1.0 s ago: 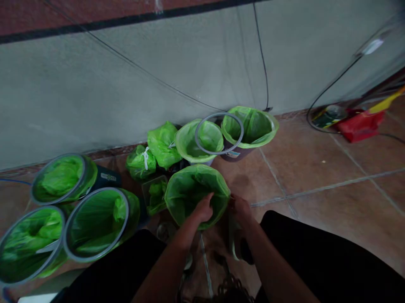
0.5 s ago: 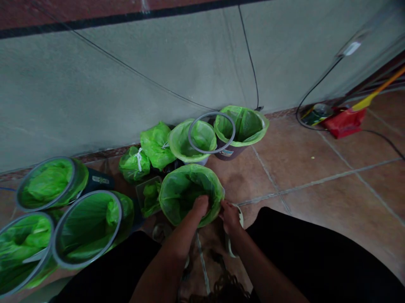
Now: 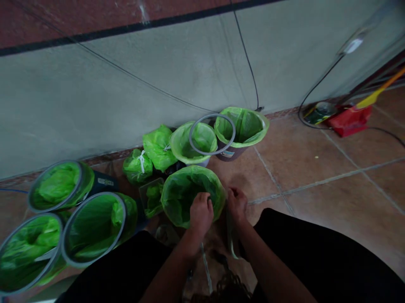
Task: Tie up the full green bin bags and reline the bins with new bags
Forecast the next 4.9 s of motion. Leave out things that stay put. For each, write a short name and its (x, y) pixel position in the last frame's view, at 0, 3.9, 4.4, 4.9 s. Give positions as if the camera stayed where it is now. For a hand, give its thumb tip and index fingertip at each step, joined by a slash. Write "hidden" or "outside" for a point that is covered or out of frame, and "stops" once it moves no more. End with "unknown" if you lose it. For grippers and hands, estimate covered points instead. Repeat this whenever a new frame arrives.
left hand: (208, 201)/(210, 196) (178, 182)/(172, 166) (168, 184)/(169, 181) (177, 171)/(179, 168)
right hand: (230, 189)/(227, 189) (191, 170)/(194, 166) unknown

